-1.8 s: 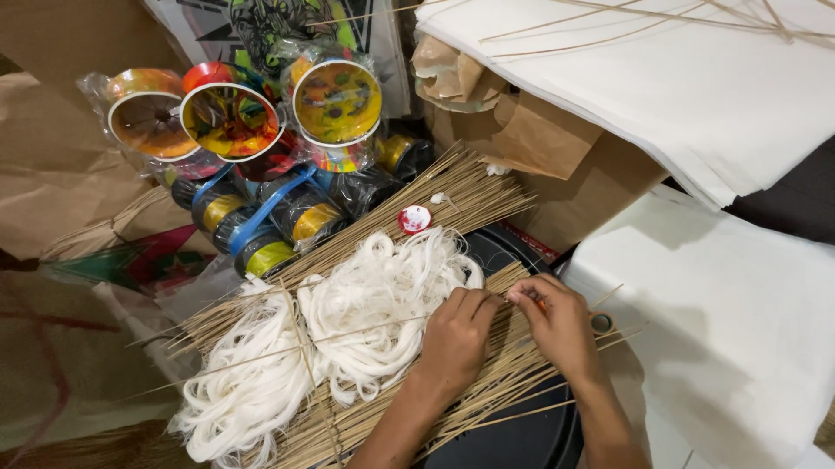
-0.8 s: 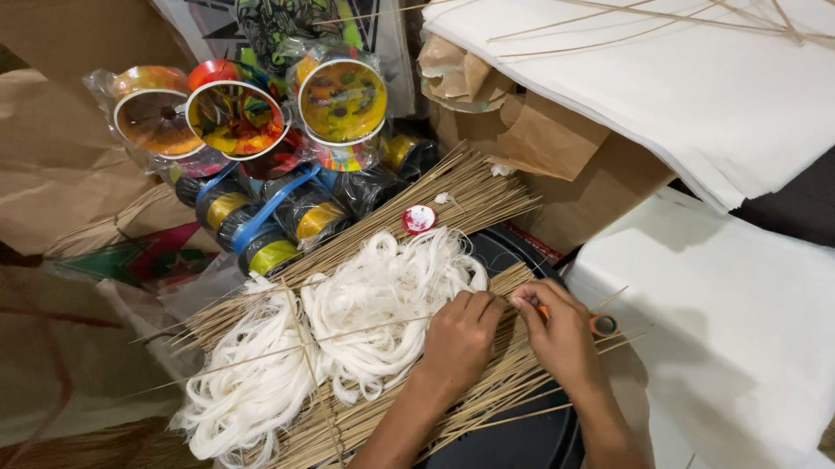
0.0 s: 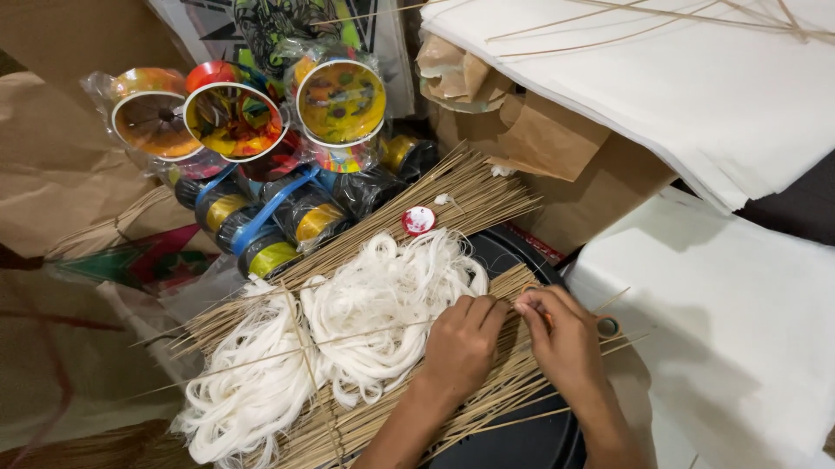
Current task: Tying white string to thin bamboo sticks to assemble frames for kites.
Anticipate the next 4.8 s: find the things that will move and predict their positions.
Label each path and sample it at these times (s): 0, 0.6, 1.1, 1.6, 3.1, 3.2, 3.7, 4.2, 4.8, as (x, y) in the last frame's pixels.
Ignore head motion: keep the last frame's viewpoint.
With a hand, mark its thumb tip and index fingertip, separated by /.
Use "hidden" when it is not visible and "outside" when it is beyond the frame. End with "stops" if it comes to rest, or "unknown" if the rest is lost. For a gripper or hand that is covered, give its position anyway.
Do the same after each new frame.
right hand: (524, 304)/(519, 301) (524, 301)/(516, 302) (520, 310)/(512, 311) (523, 309)/(517, 308) (517, 316)/(518, 327) (515, 316)/(517, 329) (527, 309)/(523, 311) (521, 310)/(520, 317) (516, 315)/(516, 314)

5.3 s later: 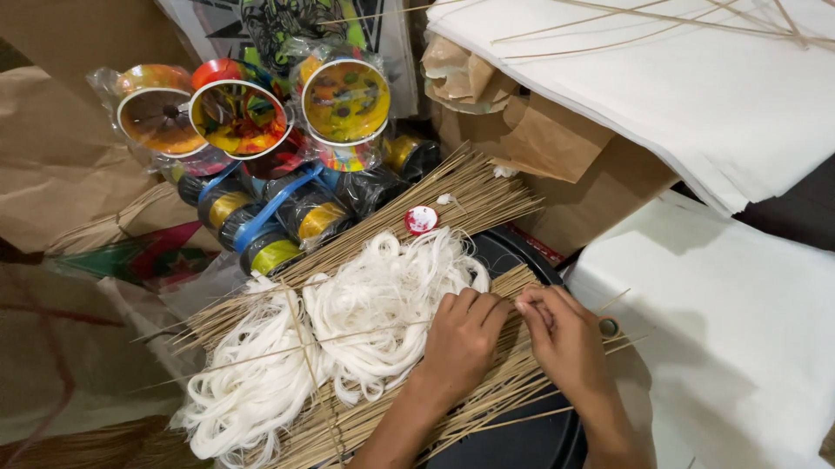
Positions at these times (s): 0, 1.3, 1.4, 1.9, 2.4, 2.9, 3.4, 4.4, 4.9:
cross-shaped bamboo kite frame: (304, 345) (297, 301) (294, 289) (290, 256) (289, 249) (341, 164) (330, 169) outside outside
strand of white string: (514, 301) hidden hidden hidden hidden (523, 191) (533, 197) (514, 256) (497, 243)
left hand: (496, 314)/(507, 308) (494, 174)/(517, 165) (492, 168)/(516, 159) (475, 144)/(504, 134) (471, 126)/(494, 105) (402, 293)/(353, 257) (456, 352)/(471, 354) (248, 282)/(263, 296) (206, 286)/(223, 293)
right hand: (523, 304)/(518, 303) (468, 351)/(450, 364) (452, 375)/(439, 380) (411, 440)/(401, 434) (395, 419)/(412, 449) (430, 367)/(421, 381) (417, 383)/(408, 349) (595, 266)/(582, 268) (655, 234)/(646, 227)

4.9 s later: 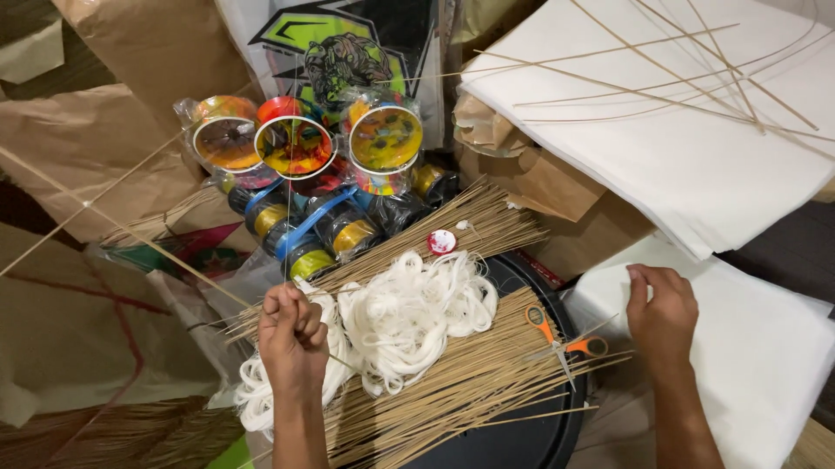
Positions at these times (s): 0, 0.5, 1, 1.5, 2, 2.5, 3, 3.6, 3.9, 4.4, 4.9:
cross-shaped bamboo kite frame: (87, 205) (339, 143) (344, 143) (96, 181) (31, 210) (37, 208) (42, 205) (53, 206) (38, 212) (23, 221) outside
strand of white string: (509, 275) (464, 298) (473, 309) (502, 286) (504, 276) (502, 277) (508, 277) (507, 272) (508, 275) (508, 274) (499, 265)
single thin bamboo stick: hidden hidden hidden hidden (525, 336) (514, 344) (507, 377) (514, 378) (517, 381) (533, 386) (578, 385)
left hand: (285, 294)/(297, 300) (442, 316)/(443, 297) (447, 311)/(455, 320) (330, 293)/(341, 294) (292, 298)/(298, 294) (290, 294)/(300, 293) (292, 293)/(301, 292) (298, 296)/(308, 297) (288, 297)/(299, 296) (276, 296)/(284, 298) (262, 252)/(274, 251)
right hand: (639, 275)/(633, 268) (497, 302)/(482, 300) (499, 303)/(487, 308) (568, 282)/(561, 288) (574, 261)/(592, 267) (592, 237)/(558, 269) (597, 251)/(605, 272) (611, 259)/(602, 258) (609, 256)/(597, 262) (590, 265)/(592, 257) (593, 261)/(601, 233)

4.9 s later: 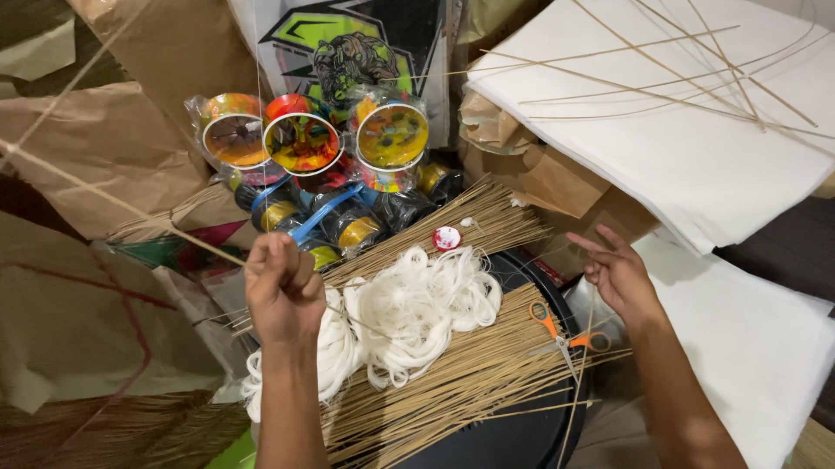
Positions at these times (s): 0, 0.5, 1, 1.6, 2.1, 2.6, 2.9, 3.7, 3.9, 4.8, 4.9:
cross-shaped bamboo kite frame: (13, 149) (35, 137) (326, 107) (387, 114) (399, 118) (403, 113) (354, 109) (313, 116) (307, 114) (304, 112) (302, 108)
strand of white string: (502, 258) (484, 249) (479, 250) (497, 246) (477, 258) (473, 264) (462, 255) (454, 250) (454, 250) (502, 258) (506, 260)
single thin bamboo stick: (579, 378) (594, 361) (562, 360) (570, 357) (521, 362) (516, 376) (532, 389) (621, 344) (638, 353) (659, 364) (659, 364)
left hand: (271, 241)/(282, 240) (283, 230)/(295, 231) (433, 250)/(437, 248) (475, 252)/(479, 253) (481, 266)/(479, 257) (475, 266)/(474, 265) (450, 241)/(453, 243) (424, 229)/(428, 234) stops
right hand: (594, 256)/(601, 229) (565, 242)/(547, 238) (533, 266)/(530, 248) (541, 250)/(536, 230) (488, 278)/(484, 250) (477, 287)/(479, 264) (484, 301)/(488, 275) (523, 294)/(507, 278) (531, 300)/(515, 282) (606, 311)/(609, 320) (610, 320)/(620, 303)

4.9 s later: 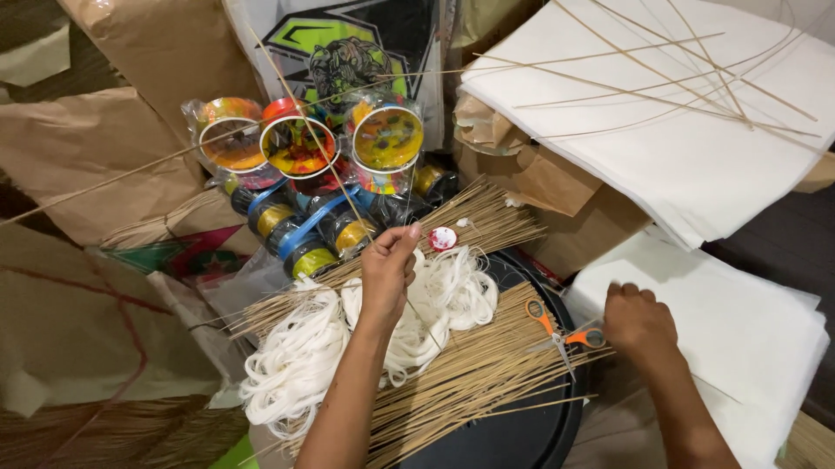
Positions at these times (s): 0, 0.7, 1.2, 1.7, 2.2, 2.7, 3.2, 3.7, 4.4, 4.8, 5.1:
cross-shaped bamboo kite frame: (300, 109) (321, 101) (277, 100) (272, 93) (258, 94) (255, 90) (249, 93) (276, 85) (338, 99) (289, 106) (294, 103)
strand of white string: (502, 258) (478, 248) (498, 255) (490, 248) (471, 241) (491, 248) (471, 235) (492, 247) (448, 265) (481, 240) (482, 247)
left hand: (417, 228)/(421, 234) (426, 237)/(431, 242) (406, 235)/(413, 241) (412, 237)/(420, 242) (404, 239)/(412, 243) (407, 240)/(415, 244) (401, 241)/(410, 243) (392, 237)/(415, 246) (423, 248)/(449, 262) (393, 247)/(420, 261) (397, 246)/(424, 262)
right hand: (605, 316)/(614, 299) (531, 254)/(520, 251) (593, 269)/(592, 276) (572, 284)/(577, 283) (533, 245)/(529, 239) (583, 273)/(585, 276) (542, 231)/(528, 231) (573, 243)/(578, 253) (470, 282)/(454, 258) (558, 226)/(546, 224) (557, 248)/(552, 245)

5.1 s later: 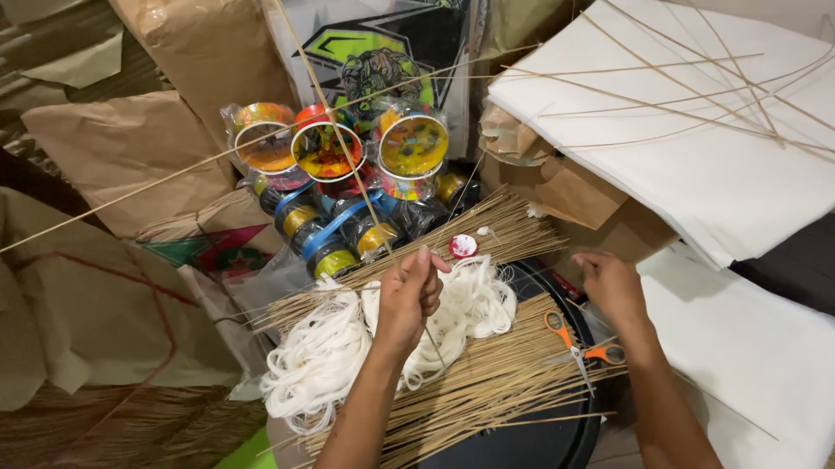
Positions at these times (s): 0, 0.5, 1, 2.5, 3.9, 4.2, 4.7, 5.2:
cross-shaped bamboo kite frame: (330, 111) (362, 115) (361, 134) (294, 133) (276, 112) (269, 111) (265, 103) (264, 97)
strand of white string: (502, 257) (462, 299) (480, 224) (593, 96) (558, 191) (551, 199) (538, 199) (530, 202)
left hand: (420, 251)/(446, 268) (440, 255)/(466, 278) (447, 259)/(464, 285) (394, 250)/(430, 253) (392, 237)/(432, 243) (390, 234)/(432, 239) (390, 228)/(432, 234) (399, 226)/(434, 232)
right hand: (578, 261)/(573, 257) (467, 319)/(453, 325) (493, 319)/(477, 308) (629, 151)/(602, 166) (550, 258)/(528, 262) (542, 266)/(520, 270) (525, 281)/(503, 287) (507, 301)/(487, 307)

